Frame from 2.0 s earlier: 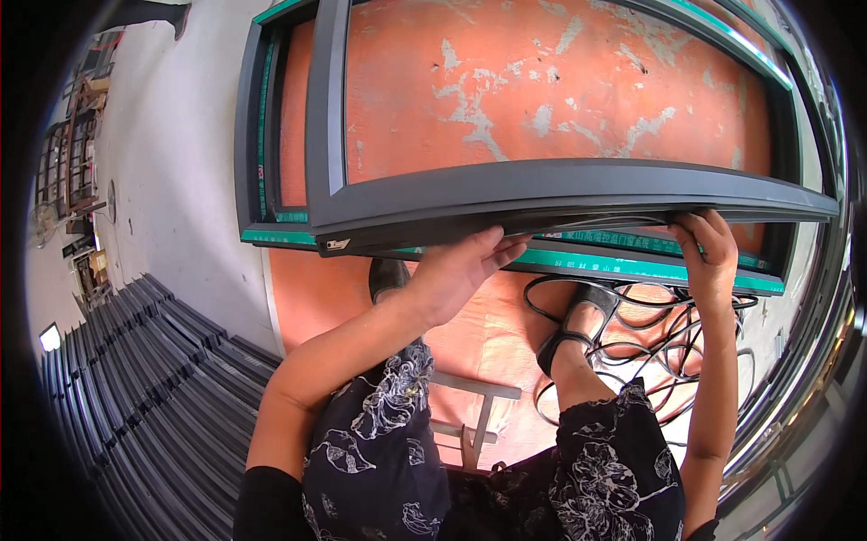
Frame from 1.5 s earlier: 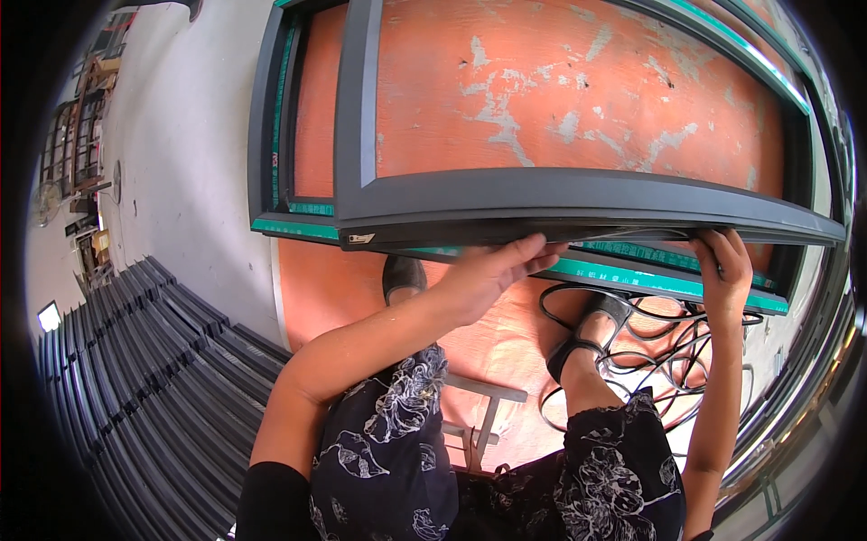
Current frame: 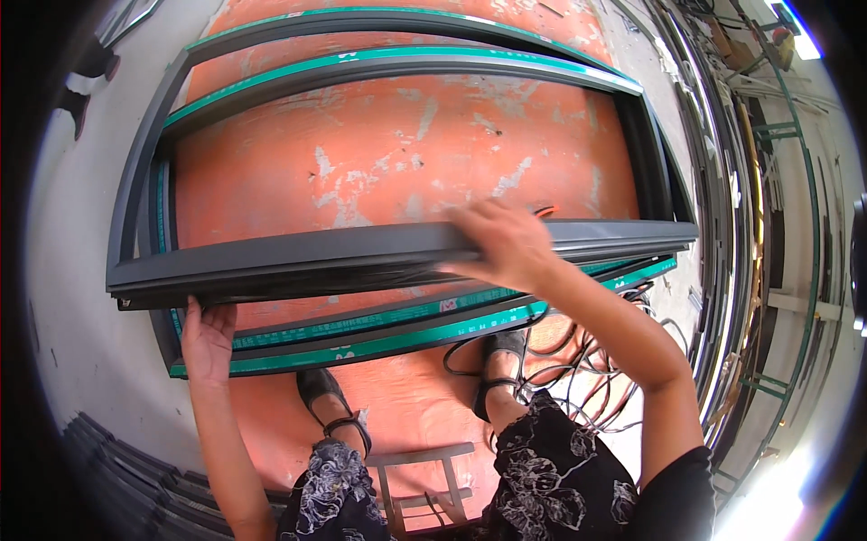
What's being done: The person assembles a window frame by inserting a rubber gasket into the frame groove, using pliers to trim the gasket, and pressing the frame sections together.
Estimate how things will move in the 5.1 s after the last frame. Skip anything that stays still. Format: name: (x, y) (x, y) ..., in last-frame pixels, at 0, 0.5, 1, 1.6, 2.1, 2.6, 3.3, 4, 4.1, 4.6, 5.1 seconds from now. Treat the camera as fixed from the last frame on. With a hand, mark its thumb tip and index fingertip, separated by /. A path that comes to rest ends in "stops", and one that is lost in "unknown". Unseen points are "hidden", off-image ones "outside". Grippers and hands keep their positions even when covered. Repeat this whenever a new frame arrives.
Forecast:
dark gray window frame: (386, 253) (423, 248) (428, 282) (319, 280) (332, 280) (332, 280) (332, 280) (346, 273) (337, 276) stops
long black rubber gasket: (393, 277) (490, 266) (439, 299) (339, 314) (392, 399) (406, 372) (415, 368) (385, 301) (374, 307) stops
left hand: (186, 299)/(204, 286) (208, 288)/(216, 278) (200, 295)/(207, 291) (207, 289)/(222, 280) (264, 316)/(296, 312) (134, 338)/(150, 327) (329, 353)/(344, 348) (253, 306)/(271, 307) (210, 300)/(225, 298) (194, 291)/(202, 283) (211, 291)/(215, 286)
right hand: (449, 267)/(456, 222) (544, 263)/(556, 224) (509, 299)/(528, 264) (512, 312)/(497, 302) (531, 399)/(513, 401) (649, 307)/(638, 293) (545, 370)/(523, 344) (472, 318)/(451, 299) (463, 317)/(445, 301) stops

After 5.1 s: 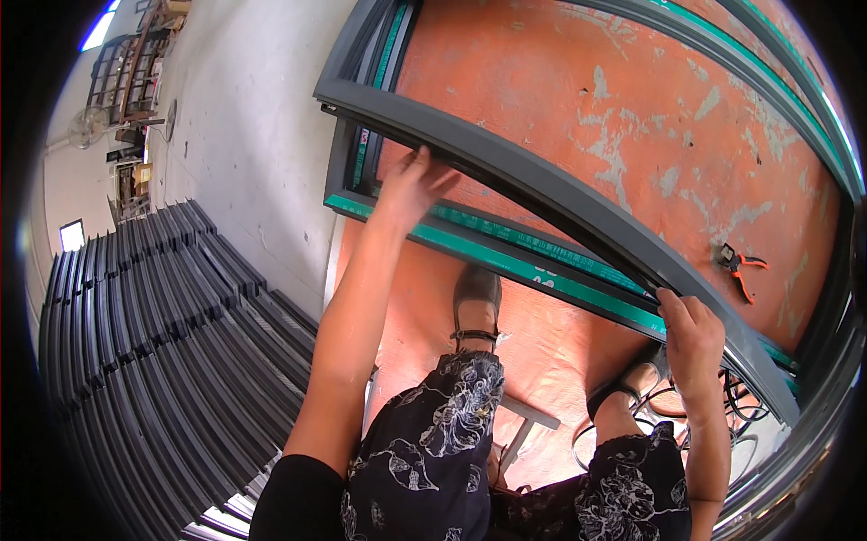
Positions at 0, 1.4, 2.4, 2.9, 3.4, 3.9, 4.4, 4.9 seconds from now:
dark gray window frame: (562, 195) (567, 196) (597, 185) (612, 200) (620, 206) (607, 203) (637, 217) (632, 220)
long black rubber gasket: (596, 246) (591, 252) (636, 255) (641, 254) (643, 258) (627, 253) (686, 317) (700, 319)
left hand: (422, 143)/(428, 141) (503, 182)/(507, 181) (559, 178)/(563, 185) (579, 196)/(581, 199) (611, 219)/(611, 216) (441, 121)/(448, 117) (556, 212)/(564, 217) (623, 233)/(622, 233)
right hand: (671, 312)/(665, 292) (653, 318)/(645, 288) (670, 311)/(673, 294) (671, 305)/(671, 281) (668, 305)/(667, 280) (666, 307)/(669, 286) (714, 363)/(722, 355) (721, 362)/(729, 351)

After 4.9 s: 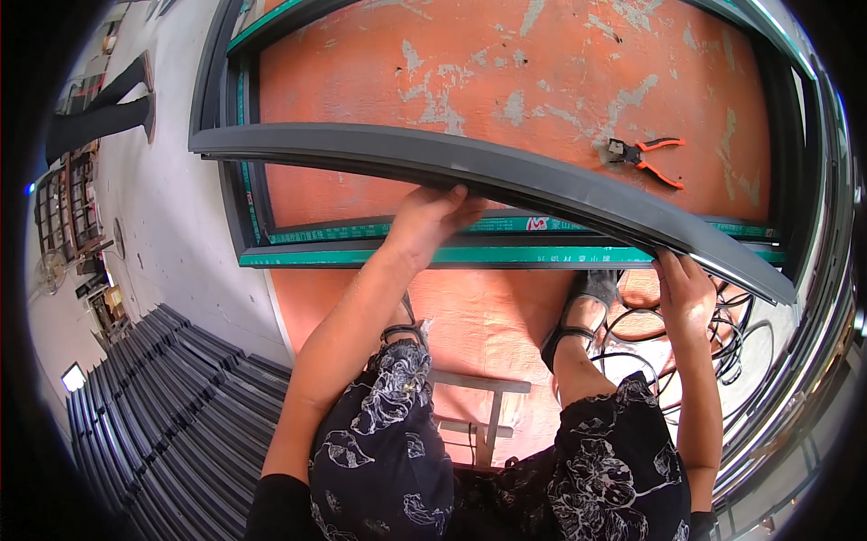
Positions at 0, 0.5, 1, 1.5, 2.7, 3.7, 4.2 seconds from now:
dark gray window frame: (488, 165) (489, 149) (503, 104) (503, 103) (534, 124) (539, 124) (549, 133)
long black rubber gasket: (603, 230) (604, 237) (605, 198) (604, 196) (600, 199) (599, 202) (611, 208)
left hand: (465, 183)/(473, 183) (428, 158)/(436, 154) (396, 88)/(412, 90) (408, 93)/(416, 97) (493, 130)/(494, 135) (511, 138)/(514, 145) (555, 163)/(548, 168)
right hand: (662, 265)/(665, 250) (657, 271)/(656, 252) (660, 262)/(661, 236) (661, 250)/(658, 231) (646, 248)/(648, 230) (644, 249)/(649, 239) (643, 249)/(648, 238)

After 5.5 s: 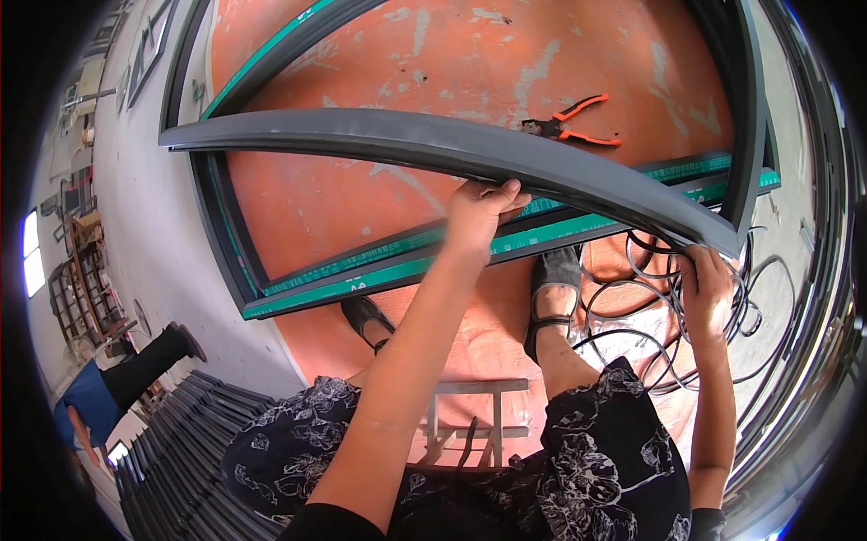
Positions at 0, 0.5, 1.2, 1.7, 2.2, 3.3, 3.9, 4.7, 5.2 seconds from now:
dark gray window frame: (454, 143) (406, 132) (325, 113) (333, 115) (338, 117) (361, 126) (367, 132) (376, 137) (384, 132)
long black rubber gasket: (623, 219) (613, 217) (403, 181) (538, 267) (563, 283) (561, 288) (560, 285) (555, 276) (567, 282)
left hand: (519, 179)/(515, 180) (470, 166)/(485, 176) (306, 118)/(328, 115) (329, 126)/(353, 126) (354, 138)/(372, 140) (416, 172)/(422, 177) (468, 211)/(466, 205) (525, 249)/(528, 247) (355, 139)/(364, 143)
right hand: (686, 259)/(691, 253) (693, 246)/(701, 198) (480, 236)/(453, 188) (590, 303)/(584, 275) (596, 311)/(596, 285) (585, 320)/(591, 295) (585, 317)/(589, 293) (589, 309)/(591, 291) (596, 310)/(602, 288)

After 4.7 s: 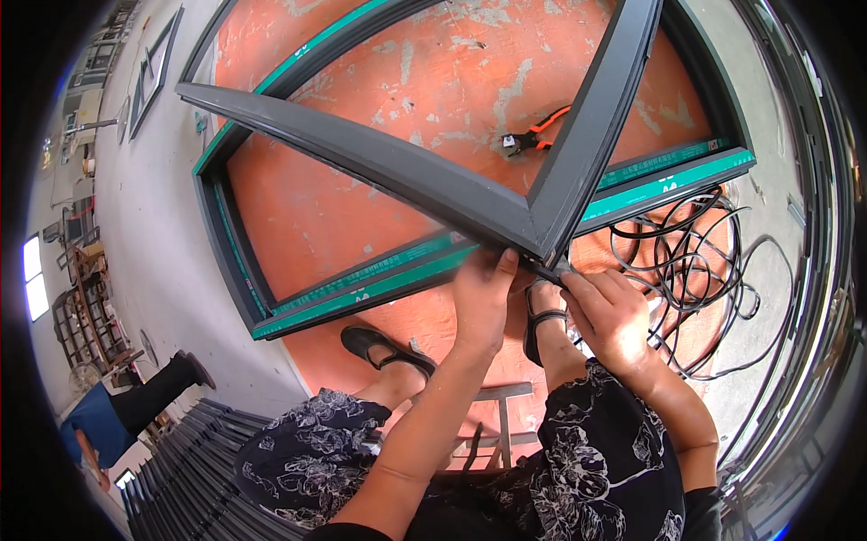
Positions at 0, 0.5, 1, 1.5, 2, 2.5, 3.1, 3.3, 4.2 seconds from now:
dark gray window frame: (373, 156) (378, 153) (301, 135) (275, 166) (250, 162) (269, 210) (280, 227) stops
long black rubber gasket: (542, 272) (550, 273) (589, 278) (589, 278) (589, 278) (413, 335) (425, 360) (440, 355) (460, 348)
orange and black pliers: (534, 138) (534, 138) (534, 138) (534, 138) (534, 138) (522, 137) (579, 169) (602, 184) (363, 329)
left hand: (509, 247)/(514, 246) (353, 163)/(362, 167) (355, 168)/(382, 159) (306, 192)/(330, 192) (314, 253)/(335, 251) (338, 308)/(369, 312) (349, 324)/(360, 325) (357, 326)/(372, 329) (356, 326)/(372, 336)
right hand: (574, 297)/(573, 278) (581, 297)/(582, 274) (553, 139)/(563, 135) (448, 233)/(472, 234) (384, 251)/(388, 239) (566, 144)/(559, 122) (614, 151)/(609, 121) (633, 200)/(635, 167) (418, 344)/(413, 316)

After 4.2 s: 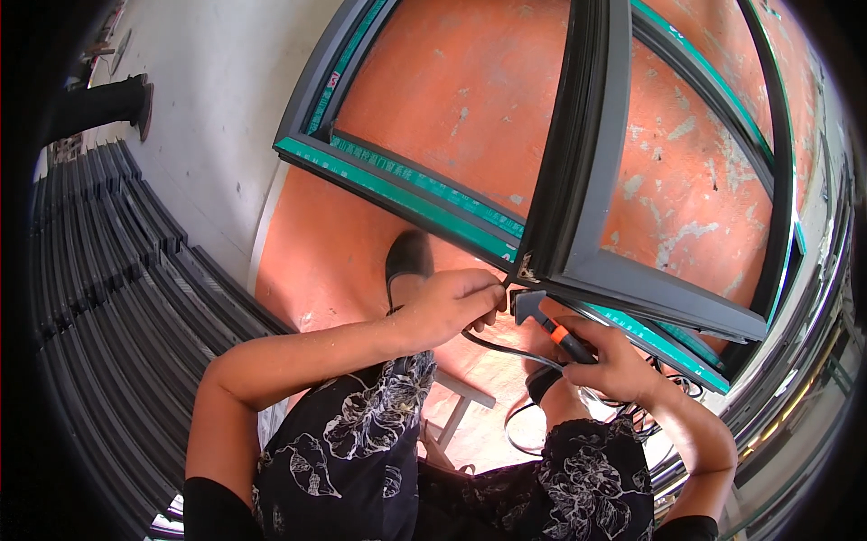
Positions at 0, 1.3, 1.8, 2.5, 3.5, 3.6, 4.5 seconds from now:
long black rubber gasket: (499, 348) (496, 344) (467, 354) (481, 353) (481, 339) stops
orange and black pliers: (553, 329) (544, 401) (513, 350) (543, 353) (541, 318) stops
left hand: (498, 291)/(499, 310) (508, 292)/(505, 312) (501, 287)/(508, 300) (518, 289)/(529, 301) (490, 293)/(485, 305) (487, 295)/(481, 301) (482, 294)/(474, 290)
right hand: (566, 369)/(557, 329) (577, 402)/(553, 403) (533, 315)/(506, 334) (514, 374)/(524, 318) (547, 342)/(538, 304) (545, 343)/(537, 303) (543, 336)/(548, 317)

